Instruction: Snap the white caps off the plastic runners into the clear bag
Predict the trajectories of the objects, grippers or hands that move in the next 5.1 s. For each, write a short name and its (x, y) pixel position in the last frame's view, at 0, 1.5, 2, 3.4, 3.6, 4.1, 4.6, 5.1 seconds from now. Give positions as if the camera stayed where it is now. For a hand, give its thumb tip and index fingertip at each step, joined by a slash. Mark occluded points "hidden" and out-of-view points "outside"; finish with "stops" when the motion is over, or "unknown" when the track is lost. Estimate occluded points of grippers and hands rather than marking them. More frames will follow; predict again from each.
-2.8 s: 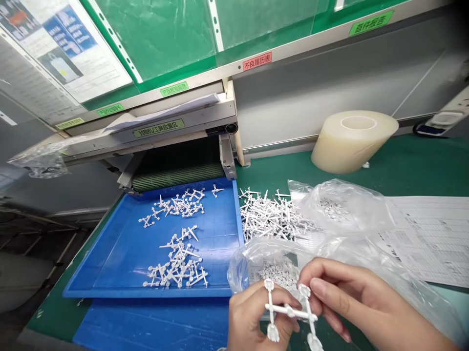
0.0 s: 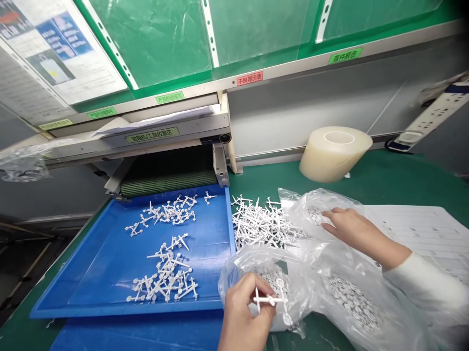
white plastic runner with caps: (270, 299) (271, 292) (264, 267) hidden hidden hidden hidden hidden
white plastic runner with caps: hidden hidden hidden (184, 241) (187, 238) (196, 245) (251, 264) (268, 309)
small white plastic cap: (287, 319) (288, 302) (293, 300) hidden hidden hidden hidden hidden
left hand: (265, 303)/(268, 303) (278, 297)/(269, 305) (250, 268)/(265, 271) (180, 239)/(183, 241) (187, 241)/(193, 245) (195, 239)/(196, 248) (221, 266)/(228, 265) (271, 308)/(281, 307)
right hand: (322, 216)/(329, 226) (278, 304)/(287, 331) (290, 301)/(292, 313) (286, 274)/(292, 296) (284, 278)/(290, 302) (270, 277)/(271, 297) (256, 268)/(260, 294) (282, 281)/(274, 290)

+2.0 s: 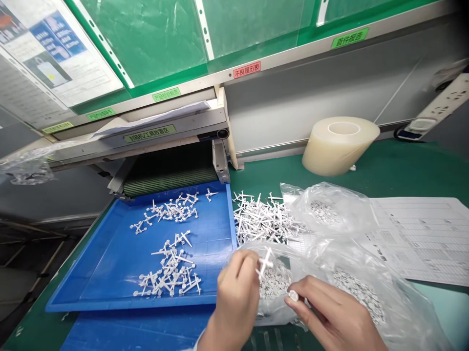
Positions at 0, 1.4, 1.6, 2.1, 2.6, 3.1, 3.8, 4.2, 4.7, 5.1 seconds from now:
white plastic runner with caps: hidden (186, 238) (188, 235) (197, 242) (250, 260) (266, 305) (274, 315) (274, 317) (263, 289) (265, 280)
left hand: (250, 264)/(265, 266) (182, 236)/(186, 238) (188, 238)/(194, 242) (196, 236)/(198, 245) (220, 263)/(228, 261) (269, 304)/(279, 303) (274, 314)/(288, 307) (273, 315)/(285, 302) (261, 289)/(273, 288) (268, 283)/(276, 287)
right hand: (291, 296)/(292, 308) (287, 270)/(293, 292) (285, 273)/(290, 297) (270, 273)/(271, 292) (255, 264)/(259, 290) (281, 277)/(273, 285) (286, 289)/(294, 311) (281, 291)/(297, 310) (286, 283)/(283, 299) (274, 294)/(283, 322)

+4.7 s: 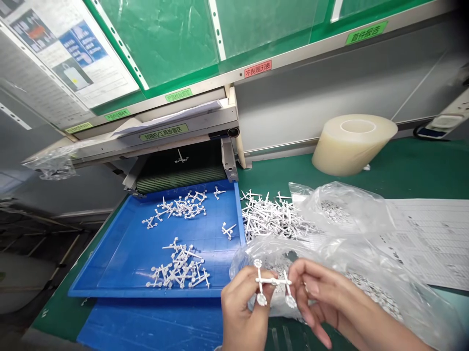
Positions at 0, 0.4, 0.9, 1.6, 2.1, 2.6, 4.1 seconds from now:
white plastic runner with caps: (274, 282) (276, 274) (275, 286) (269, 289) (264, 272) (269, 273) (259, 209)
left hand: (272, 282)/(283, 281) (279, 276)/(286, 282) (263, 282)/(275, 277) (257, 285)/(273, 288) (267, 273)/(266, 281) (275, 278)/(267, 278) (256, 215)/(264, 217)
right hand: (297, 277)/(293, 292) (285, 287)/(294, 315) (281, 283)/(297, 311) (273, 272)/(283, 287) (291, 255)/(286, 267) (276, 284)/(283, 307) unknown

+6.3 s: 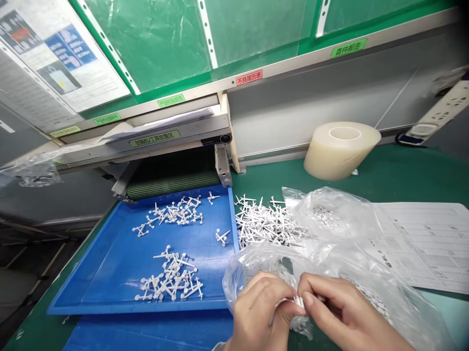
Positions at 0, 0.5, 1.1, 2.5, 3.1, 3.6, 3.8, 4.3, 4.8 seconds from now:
white plastic runner with caps: (222, 237) (221, 243) (220, 249) (217, 262) (232, 263) (305, 345) (302, 343) outside outside
small white plastic cap: (299, 301) (329, 246) (348, 210) (362, 264) hidden hidden hidden hidden hidden
left hand: (304, 306)/(301, 304) (239, 240)/(241, 228) (226, 237)/(224, 240) (211, 265)/(225, 261) (227, 262)/(235, 258) outside/(299, 329) (306, 344)/(301, 323) outside (304, 350)/outside
right hand: (294, 290)/(319, 320) (332, 236)/(333, 241) (339, 208)/(340, 204) (355, 252)/(351, 252) (322, 221)/(320, 221) (298, 303)/(300, 318) (305, 313)/(307, 324) (308, 310)/(315, 338) (298, 315)/(319, 344)

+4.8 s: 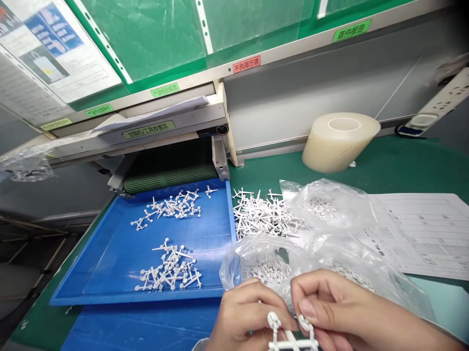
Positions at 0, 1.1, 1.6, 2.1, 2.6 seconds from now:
white plastic runner with caps: (292, 342) (269, 296) (247, 288) (252, 293) (257, 287)
left hand: (295, 333)/(306, 340) (270, 290)/(276, 289) (247, 280)/(252, 287) (254, 286)/(256, 294) (258, 287)/(259, 295)
right hand: (290, 300)/(310, 327) (275, 296)/(298, 327) (274, 270)/(278, 287) (259, 278)/(265, 291) (270, 276)/(276, 287)

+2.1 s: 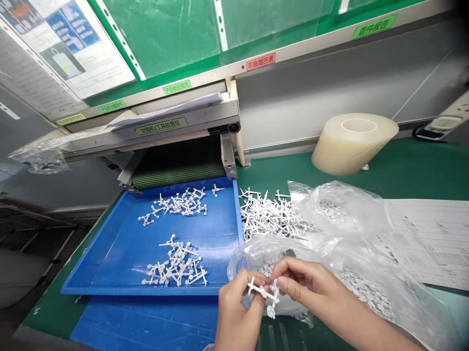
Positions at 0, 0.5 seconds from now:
right hand: (271, 278)/(277, 291) (282, 277)/(288, 288)

